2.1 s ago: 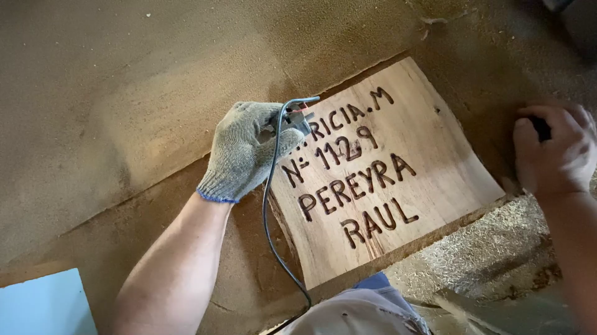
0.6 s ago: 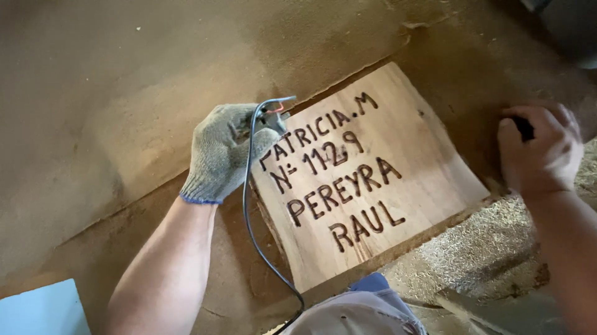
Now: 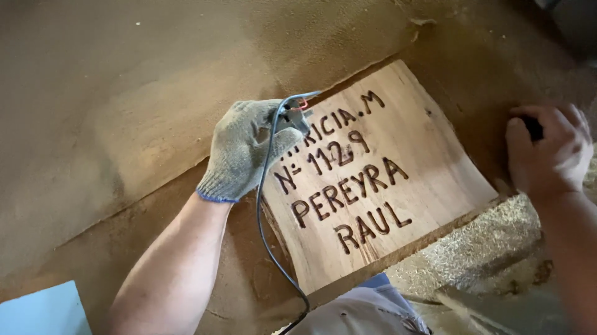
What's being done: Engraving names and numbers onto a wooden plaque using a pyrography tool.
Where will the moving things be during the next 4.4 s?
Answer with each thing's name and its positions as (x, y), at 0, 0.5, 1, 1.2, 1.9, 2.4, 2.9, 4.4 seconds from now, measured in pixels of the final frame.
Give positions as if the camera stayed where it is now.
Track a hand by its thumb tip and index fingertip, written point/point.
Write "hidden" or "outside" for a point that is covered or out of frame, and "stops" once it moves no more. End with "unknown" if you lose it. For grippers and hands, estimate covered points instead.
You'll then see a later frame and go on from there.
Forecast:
corded pyrography tool: (292, 120) (294, 122) (302, 135) (300, 133) (294, 122) (301, 123) (301, 129) (297, 128)
left hand: (299, 130)/(301, 108) (300, 132)/(301, 123) (313, 144)/(314, 131) (311, 145)/(311, 123) (307, 137)/(299, 114) (312, 133)/(311, 114) (310, 142)/(309, 113) (309, 143)/(305, 117)

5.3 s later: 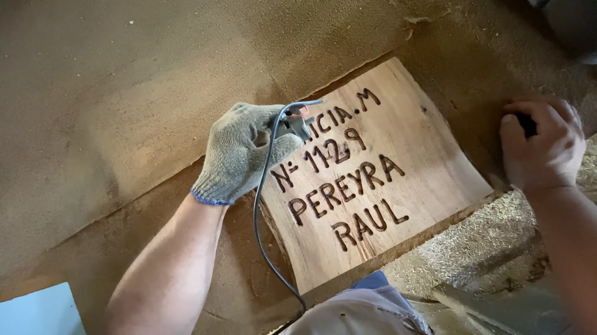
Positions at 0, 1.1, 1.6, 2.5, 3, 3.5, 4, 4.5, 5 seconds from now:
corded pyrography tool: (295, 126) (290, 117) (303, 112) (306, 110) (311, 116) (314, 123) (306, 113) (309, 121) (311, 117)
left hand: (300, 139)/(303, 111) (302, 132)/(293, 108) (315, 117)/(312, 98) (315, 120)/(306, 103) (320, 128)/(315, 106) (324, 135)/(323, 113) (316, 123)/(314, 107) (319, 133)/(316, 110) (325, 131)/(323, 109)

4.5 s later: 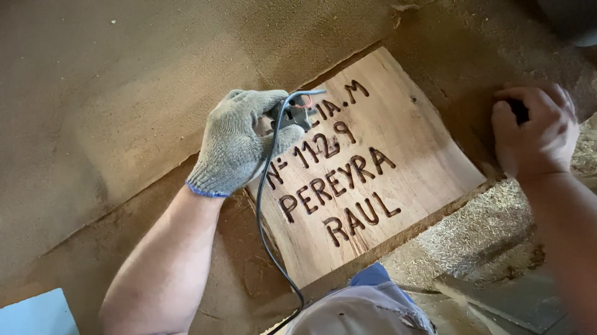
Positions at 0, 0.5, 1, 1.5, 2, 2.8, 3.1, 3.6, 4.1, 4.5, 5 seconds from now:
corded pyrography tool: (295, 116) (295, 112) (292, 109) (298, 120) (315, 86) (318, 89) (323, 96) (323, 99) (318, 94) (322, 106) (314, 95)
left hand: (305, 128)/(302, 104) (309, 125)/(308, 103) (299, 109)/(283, 122) (307, 133)/(301, 105) (333, 89)/(326, 74) (327, 102)/(316, 84) (332, 108)/(325, 88) (332, 113)/(323, 91) (329, 103)/(316, 91) (333, 118)/(329, 97) (324, 109)/(309, 83)

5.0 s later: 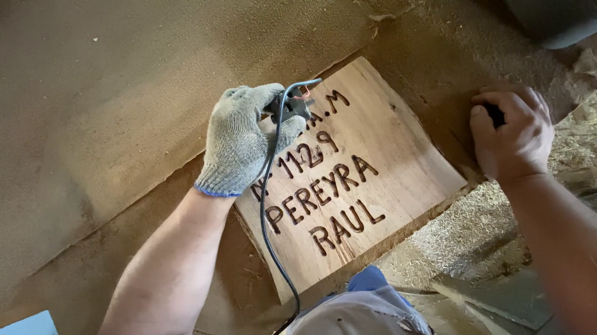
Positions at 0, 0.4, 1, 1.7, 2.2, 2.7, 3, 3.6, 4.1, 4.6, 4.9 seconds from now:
corded pyrography tool: (293, 107) (297, 112) (301, 119) (286, 102) (282, 108) (285, 110) (285, 112) (284, 121) (293, 123) (287, 124) (284, 119)
left hand: (303, 120)/(287, 96) (309, 125)/(292, 111) (314, 135)/(317, 108) (296, 110)/(292, 91) (294, 120)/(291, 109) (295, 118)/(286, 114) (296, 122)/(290, 106) (294, 133)/(294, 114) (303, 140)/(302, 116) (298, 137)/(299, 121) (296, 131)/(289, 119)

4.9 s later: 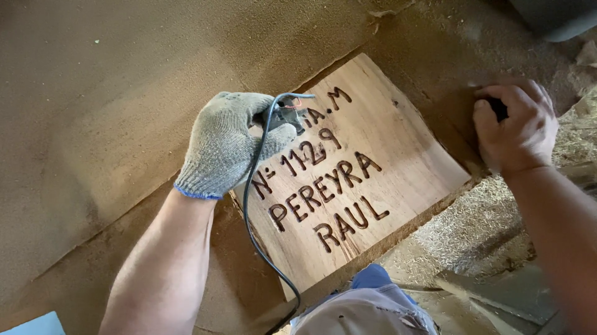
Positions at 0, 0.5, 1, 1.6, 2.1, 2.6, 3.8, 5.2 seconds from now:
corded pyrography tool: (286, 116) (286, 111) (299, 104) (311, 99) (311, 107) (313, 115) (312, 111) (316, 100)
left hand: (299, 129)/(292, 117) (301, 123)/(289, 116) (310, 114)/(305, 92) (323, 112)/(317, 95) (321, 120)/(304, 102) (322, 127)/(321, 105) (325, 122)/(316, 115) (324, 113)/(327, 87)

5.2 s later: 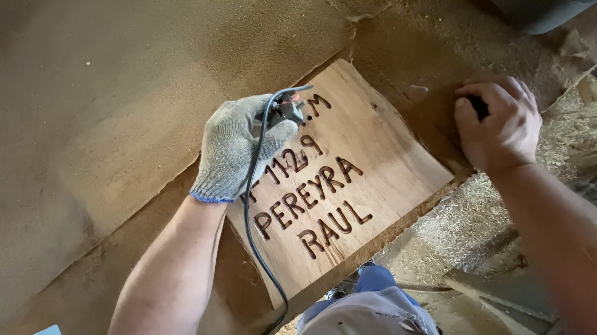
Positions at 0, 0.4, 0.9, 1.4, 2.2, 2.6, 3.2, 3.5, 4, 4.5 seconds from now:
corded pyrography tool: (286, 111) (276, 105) (286, 111) (282, 112) (277, 110) (267, 104) (305, 85) (307, 87) (314, 95) (319, 97)
left hand: (295, 123)/(297, 97) (287, 118)/(284, 104) (295, 122)/(293, 100) (295, 123)/(294, 102) (286, 119)/(285, 118) (278, 111)/(281, 100) (314, 93)/(313, 78) (315, 94)/(319, 78) (324, 102)/(324, 93) (329, 107)/(330, 86)

